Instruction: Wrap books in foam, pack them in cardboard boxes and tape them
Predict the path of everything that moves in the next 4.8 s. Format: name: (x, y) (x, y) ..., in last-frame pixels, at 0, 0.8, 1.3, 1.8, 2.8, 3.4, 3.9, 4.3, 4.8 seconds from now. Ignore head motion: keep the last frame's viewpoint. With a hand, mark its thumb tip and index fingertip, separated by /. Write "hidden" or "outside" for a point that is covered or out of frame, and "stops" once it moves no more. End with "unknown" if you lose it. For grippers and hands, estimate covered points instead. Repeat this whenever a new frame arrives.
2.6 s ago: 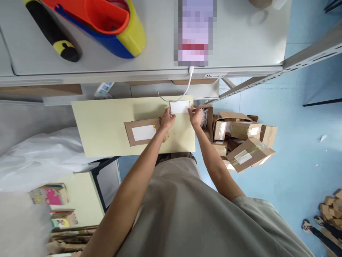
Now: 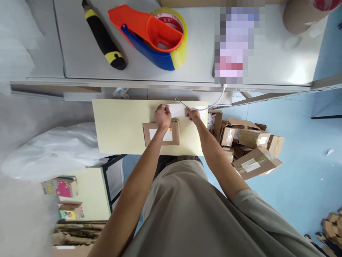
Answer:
white adhesive label: (178, 111) (179, 132) (201, 142) (203, 153) (177, 230) (235, 192) (271, 169) (267, 159) (261, 155)
label backing paper: hidden hidden hidden hidden hidden (181, 178) (222, 147) (222, 138) (219, 139)
left hand: (167, 105)/(170, 109) (176, 147)/(173, 143) (191, 162)/(189, 160) (192, 173)/(190, 170) (177, 230)/(178, 228) (176, 188)/(176, 186) (222, 151)/(222, 151) (222, 141)/(222, 140) (220, 137)/(221, 135)
right hand: (185, 106)/(187, 114) (186, 130)/(188, 135) (213, 148)/(211, 149) (215, 159)/(211, 158) (181, 234)/(180, 235) (260, 203)/(257, 198) (283, 172)/(277, 171) (277, 163)/(273, 164) (270, 157)/(265, 157)

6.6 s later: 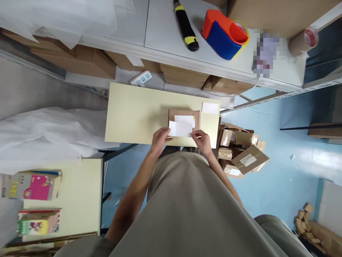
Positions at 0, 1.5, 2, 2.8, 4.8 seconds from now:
small taped cardboard box: (184, 119) (184, 119) (184, 119) (184, 119) (226, 135)
white adhesive label: (181, 128) (184, 121) (184, 121) (181, 120) hidden
left hand: (172, 129)/(169, 131) (175, 122)/(175, 123) (175, 122)/(175, 123) (176, 125)/(174, 125) (223, 137)/(218, 134)
right hand: (191, 133)/(192, 135) (195, 123)/(194, 125) (190, 122)/(189, 123) (176, 114)/(180, 123) (247, 135)/(241, 137)

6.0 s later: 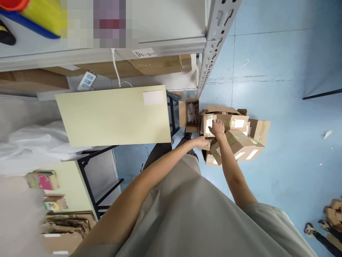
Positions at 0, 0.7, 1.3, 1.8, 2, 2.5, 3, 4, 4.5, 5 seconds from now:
pink and grey book: (42, 181) (42, 181) (42, 181) (42, 181) (42, 181) (42, 181) (42, 181) (56, 188) (33, 190) (29, 180)
left hand: (210, 144)/(207, 143) (174, 135)/(175, 137) (75, 189)/(87, 185) (45, 233)/(58, 226) (34, 236)/(47, 229) outside/(12, 223) (28, 204)/(38, 200) (33, 211)/(50, 205) (1, 227)/(19, 215) outside/(14, 203)
right hand: (210, 126)/(212, 121) (195, 132)/(197, 128) (106, 161)/(109, 150) (49, 198)/(52, 188) (41, 200)/(43, 192) (27, 196)/(33, 189) (25, 196)/(29, 190) (46, 198)/(55, 190) (15, 210)/(43, 192) outside/(9, 189)

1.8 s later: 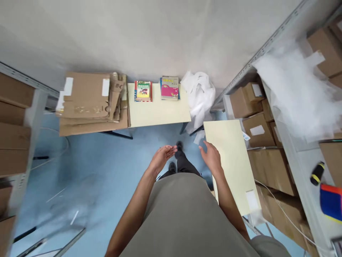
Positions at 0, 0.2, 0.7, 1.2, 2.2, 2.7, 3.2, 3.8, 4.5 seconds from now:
pink and grey book: (170, 88) (170, 88) (170, 88) (170, 88) (165, 102) (183, 106) (210, 127) (241, 154) (245, 151)
left hand: (172, 146)/(171, 150) (165, 132)/(164, 136) (167, 97)/(166, 100) (163, 91)/(161, 93) (160, 99)/(158, 104) (171, 100)/(172, 105) (201, 119)/(201, 125) (246, 149)/(238, 151) (243, 160)/(243, 158)
right hand: (201, 147)/(202, 141) (192, 132)/(193, 127) (184, 108)/(184, 107) (176, 97)/(176, 95) (168, 106)/(170, 109) (183, 110)/(184, 117) (220, 128)/(216, 129) (258, 166)/(249, 161) (252, 151)/(247, 152)

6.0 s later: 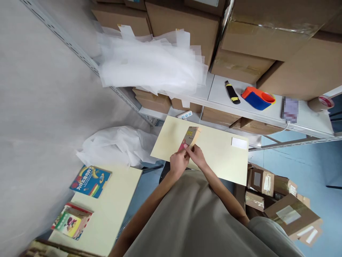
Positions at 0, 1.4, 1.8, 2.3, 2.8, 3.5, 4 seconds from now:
pink and grey book: (189, 141) (187, 149) (189, 144) (189, 149) (188, 142) (187, 149) (195, 144)
left hand: (188, 153)/(190, 149) (175, 148)/(176, 144) (175, 147)/(170, 140) (173, 145)/(174, 145) (174, 144)/(173, 143) (182, 152)/(183, 143) (192, 158)/(197, 143)
right hand: (185, 145)/(187, 149) (196, 147)/(197, 143) (197, 148)/(196, 141) (201, 142)/(198, 140) (203, 137)/(199, 146) (194, 147)/(193, 146) (191, 149)/(194, 151)

